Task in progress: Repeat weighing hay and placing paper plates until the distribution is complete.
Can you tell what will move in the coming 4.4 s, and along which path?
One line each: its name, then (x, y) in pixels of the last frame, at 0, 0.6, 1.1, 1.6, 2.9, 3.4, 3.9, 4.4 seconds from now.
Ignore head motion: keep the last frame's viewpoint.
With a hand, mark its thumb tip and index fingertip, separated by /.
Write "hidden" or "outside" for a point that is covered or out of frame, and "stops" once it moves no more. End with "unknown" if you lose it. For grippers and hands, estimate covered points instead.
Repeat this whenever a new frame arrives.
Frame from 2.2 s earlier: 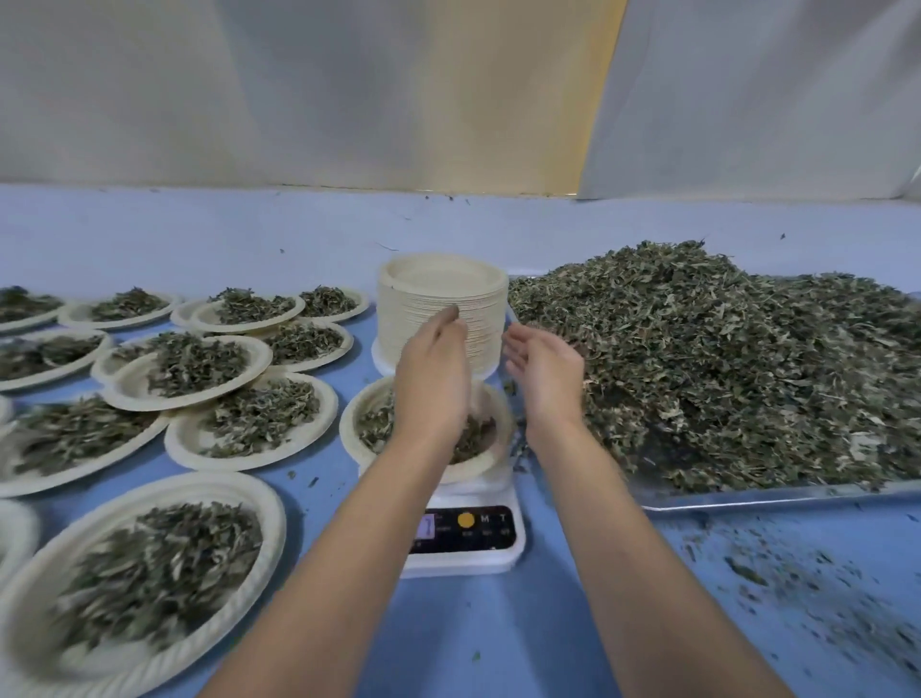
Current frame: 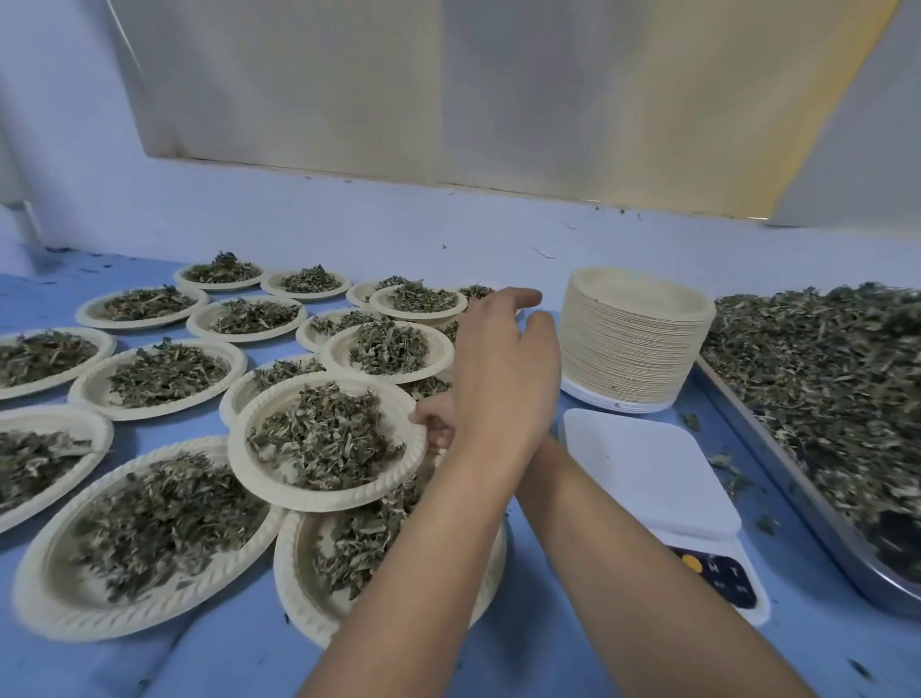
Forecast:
paper plate: (640, 295) (640, 295) (640, 295) (646, 289) (653, 398) (665, 453) (686, 459) (686, 459)
left hand: (529, 312)/(540, 281) (522, 317)/(536, 295) (563, 317)/(582, 298) (561, 330)/(589, 309) (577, 385)/(557, 354) (540, 390)/(560, 417) (536, 397)/(550, 427) (693, 382)/(734, 396)

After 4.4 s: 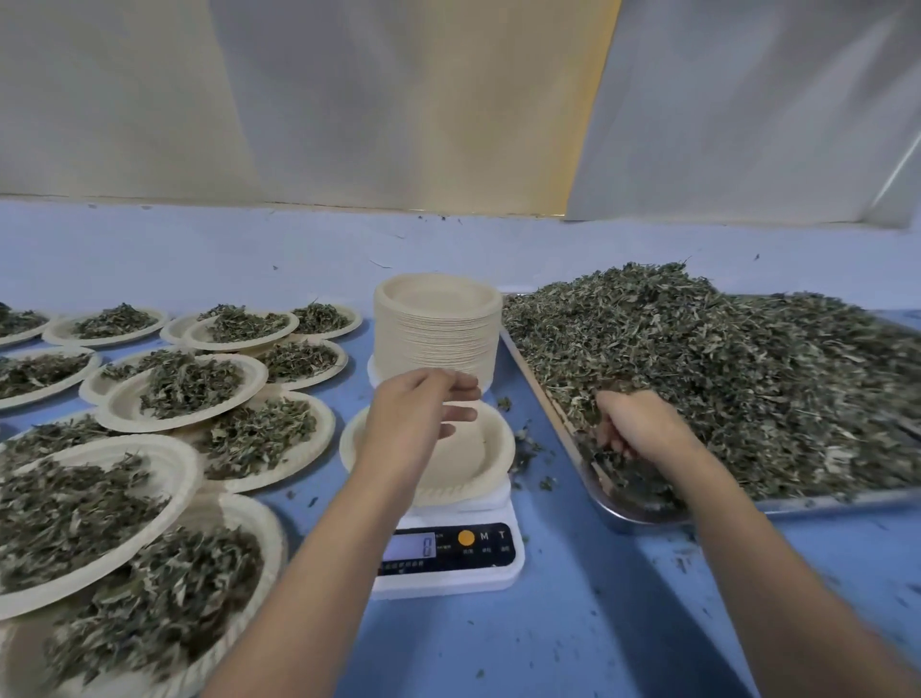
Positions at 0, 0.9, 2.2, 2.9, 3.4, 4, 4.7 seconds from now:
handful of hay: hidden hidden hidden (593, 367) (508, 326) (435, 403) (459, 351)
left hand: (446, 374)/(478, 381) (526, 353)/(557, 364) (489, 357)/(520, 367) (467, 370)/(498, 379) (423, 360)/(454, 361) (332, 349)/(362, 341) (342, 351)/(371, 345)
right hand: (598, 401)/(595, 447) (584, 379)/(603, 367) (552, 388)/(568, 387) (597, 346)/(604, 345) (529, 296)/(532, 290) (424, 396)/(411, 382) (460, 338)/(445, 320)

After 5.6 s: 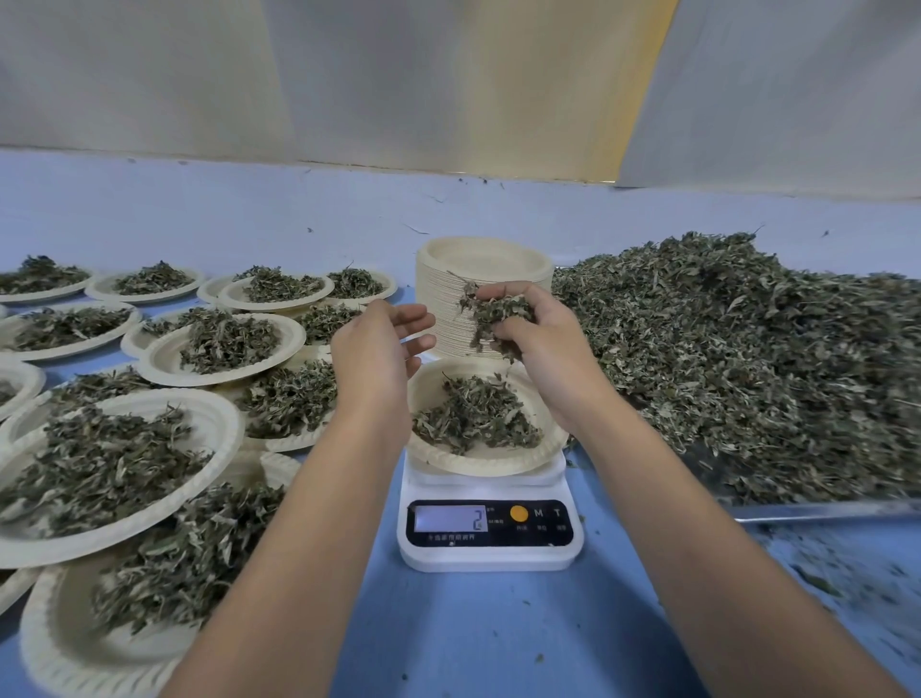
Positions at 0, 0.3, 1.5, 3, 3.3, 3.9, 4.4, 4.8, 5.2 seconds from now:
handful of hay: (497, 318) (493, 308) (476, 414) (476, 414) (476, 414) (476, 414) hidden hidden hidden
small bunch of hay: hidden hidden hidden hidden (617, 385) (573, 293) (479, 335) (482, 347) (488, 331)
left hand: (387, 313)/(421, 310) (385, 313)/(422, 311) (387, 318)/(421, 313) (476, 331)/(507, 329) (472, 330)/(504, 331) (427, 312)/(460, 312) (395, 309)/(429, 306) stops
right hand: (498, 331)/(476, 296) (496, 321)/(477, 294) (491, 299)/(480, 323) (616, 390)/(592, 373) (642, 388)/(621, 387) (570, 288)/(570, 268) (479, 343)/(465, 309) (466, 343)/(467, 313) (493, 333)/(484, 295)

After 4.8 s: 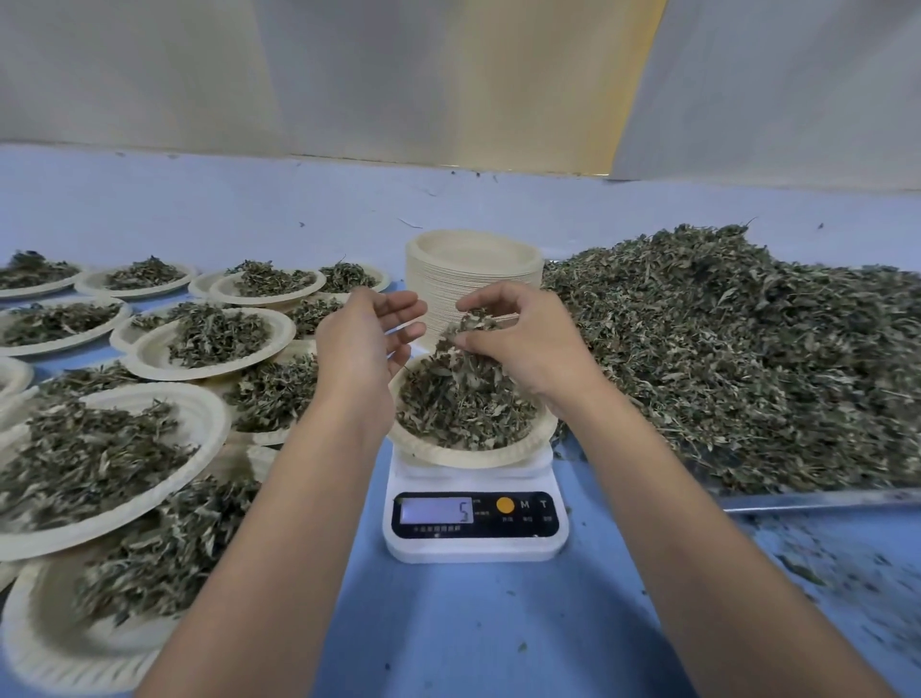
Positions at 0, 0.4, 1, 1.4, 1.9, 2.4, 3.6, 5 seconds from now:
small bunch of hay: (469, 340) (474, 323) (487, 295) (476, 303) (469, 300) (465, 300) (402, 350) (431, 347)
left hand: (380, 303)/(415, 297) (380, 304)/(413, 300) (383, 308)/(415, 303) (385, 309)/(417, 304) (384, 306)/(418, 303) (387, 298)/(419, 300) (382, 324)/(406, 308) (420, 328)/(452, 317)
right hand: (453, 335)/(454, 305) (480, 325)/(470, 287) (483, 283)/(491, 252) (472, 289)/(470, 269) (466, 289)/(465, 268) (465, 290)/(461, 269) (443, 403)/(453, 360) (447, 304)/(435, 277)

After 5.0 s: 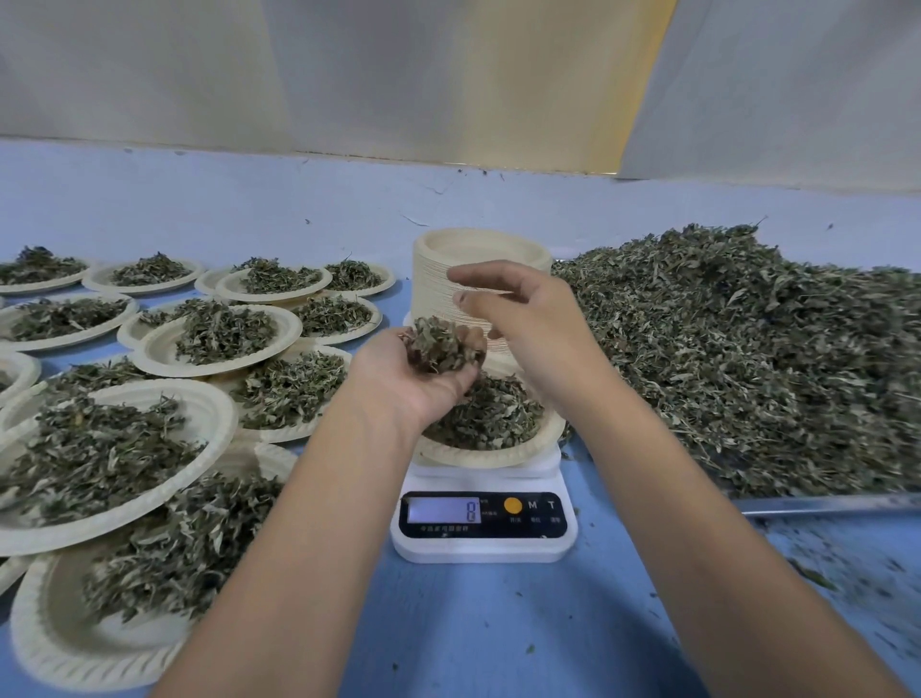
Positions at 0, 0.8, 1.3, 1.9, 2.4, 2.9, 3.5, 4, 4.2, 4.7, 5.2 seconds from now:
small bunch of hay: (439, 345) (399, 339) (427, 348) (425, 340) (417, 342) (482, 336) (678, 351) hidden hidden hidden hidden
left hand: (428, 327)/(460, 316) (383, 320)/(409, 308) (407, 323)/(444, 313) (408, 321)/(448, 319) (398, 323)/(431, 320) (469, 321)/(495, 299) (671, 338)/(657, 352) (659, 337)/(681, 344) (583, 308)/(591, 307) (367, 336)/(391, 328) (385, 362)/(404, 354)
right hand: (456, 302)/(445, 275) (457, 389)/(452, 383) (466, 300)/(457, 291) (492, 326)/(484, 327) (465, 399)/(481, 388) (519, 283)/(500, 301) (695, 321)/(676, 338) (664, 334)/(649, 340) (621, 325)/(605, 334) (558, 339)/(535, 325) (546, 344)/(529, 326)

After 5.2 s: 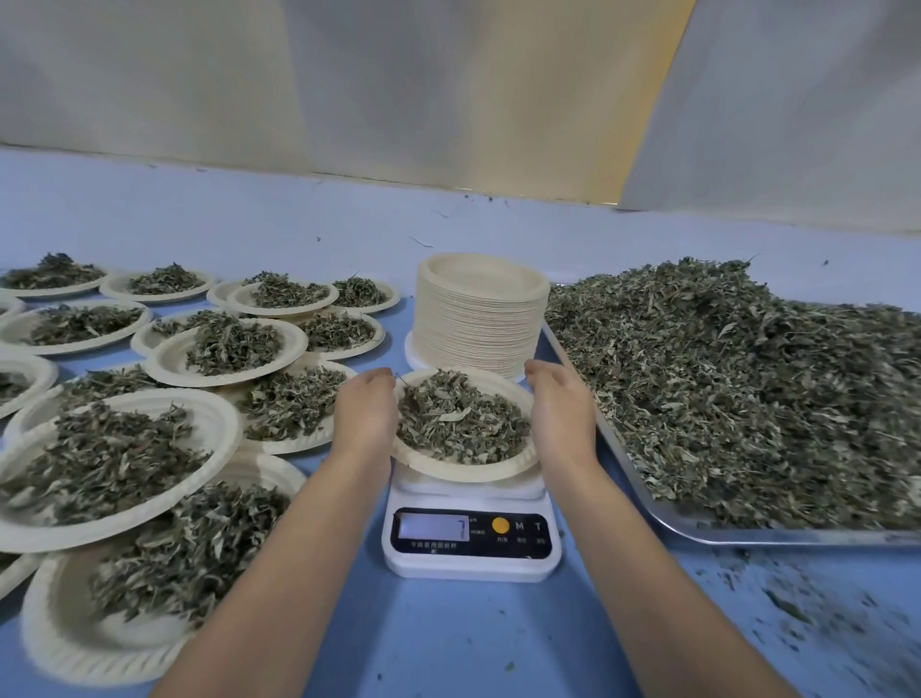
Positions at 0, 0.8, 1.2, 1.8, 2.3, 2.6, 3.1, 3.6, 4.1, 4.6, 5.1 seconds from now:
paper plate: (460, 422) (220, 258) (146, 255) (166, 293) stops
left hand: (385, 381)/(403, 374) (142, 259)/(144, 272) (113, 282)/(112, 284) (140, 308)/(143, 315) (150, 302)/(145, 309) (247, 276)/(251, 271) (408, 307)/(419, 295) (411, 324)/(427, 310) (421, 326)/(439, 313) (457, 298)/(459, 299) (407, 331)/(406, 325)
right hand: (539, 370)/(524, 352) (287, 275)/(283, 272) (242, 236)/(251, 251) (285, 252)/(282, 256) (277, 252)/(271, 253) (326, 268)/(316, 261) (470, 275)/(465, 278) (466, 284)/(465, 296) (466, 284)/(459, 288) (464, 291)/(457, 289) (469, 285)/(462, 290)

